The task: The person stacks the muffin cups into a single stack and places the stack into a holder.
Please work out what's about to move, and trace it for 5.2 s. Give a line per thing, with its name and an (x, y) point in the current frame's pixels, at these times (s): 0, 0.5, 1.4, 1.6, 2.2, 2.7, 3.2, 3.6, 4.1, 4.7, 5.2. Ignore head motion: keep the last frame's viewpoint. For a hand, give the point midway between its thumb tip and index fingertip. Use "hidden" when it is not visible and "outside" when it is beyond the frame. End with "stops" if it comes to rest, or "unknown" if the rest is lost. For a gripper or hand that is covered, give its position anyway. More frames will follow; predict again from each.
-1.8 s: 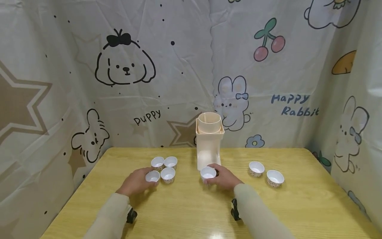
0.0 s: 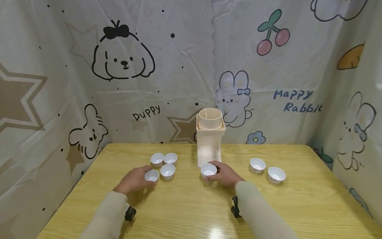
white muffin cup: (152, 177) (152, 177) (151, 176) (151, 176) (153, 171) (150, 168) (161, 161) (179, 158) (193, 158) (207, 160) (209, 162)
left hand: (156, 176) (155, 175) (155, 175) (155, 175) (157, 169) (154, 167) (165, 159) (183, 157) (197, 158) (208, 160) (208, 162)

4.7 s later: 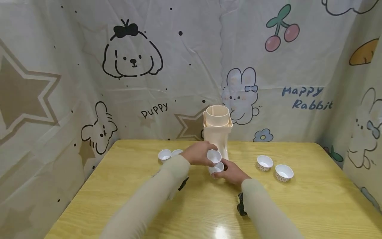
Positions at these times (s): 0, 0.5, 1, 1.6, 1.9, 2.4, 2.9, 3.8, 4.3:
white muffin cup: (214, 157) (216, 159) (218, 162) (217, 163) stops
left hand: (215, 157) (215, 159) (217, 162) (217, 163) (217, 163) (217, 164) (213, 157) (177, 144) (173, 150)

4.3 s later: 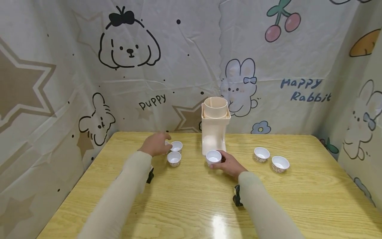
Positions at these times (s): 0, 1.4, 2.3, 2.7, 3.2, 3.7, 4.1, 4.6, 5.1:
white muffin cup: (174, 159) (175, 158) (177, 160) (177, 159) (182, 157) (192, 150) (199, 148) (209, 146) (213, 151)
left hand: (171, 143) (177, 158) (178, 160) (179, 158) (184, 154) (195, 149) (202, 146) (210, 146) (214, 149)

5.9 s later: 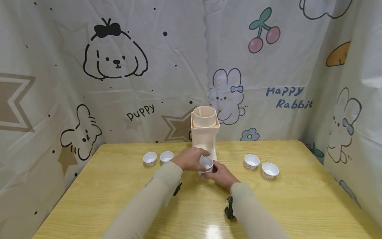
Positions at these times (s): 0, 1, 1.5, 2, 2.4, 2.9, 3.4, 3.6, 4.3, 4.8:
left hand: (207, 161) (201, 159) (172, 149) (155, 152) (156, 154) (154, 156) (153, 156) (153, 156) (149, 156) (148, 157)

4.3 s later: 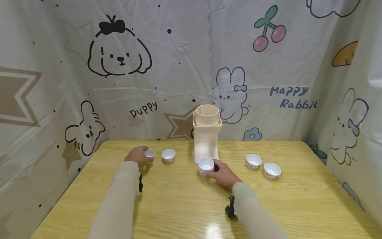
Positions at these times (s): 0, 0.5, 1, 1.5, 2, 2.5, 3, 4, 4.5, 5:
white muffin cup: (149, 155) (148, 155) (148, 156) (148, 154) (142, 151) (146, 143) (157, 140) (193, 149) (202, 153) (205, 154)
left hand: (151, 153) (150, 154) (151, 155) (150, 153) (145, 150) (150, 142) (160, 140) (196, 148) (204, 152) (207, 152)

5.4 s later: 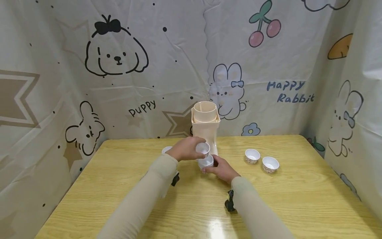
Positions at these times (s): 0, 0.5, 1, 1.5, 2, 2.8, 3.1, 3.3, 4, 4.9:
white muffin cup: (202, 149) (201, 148) (203, 148) (204, 148) (203, 153) (206, 157) stops
left hand: (205, 148) (204, 148) (206, 149) (207, 147) (205, 152) (207, 156) (207, 158) (207, 157) (208, 155) (179, 145)

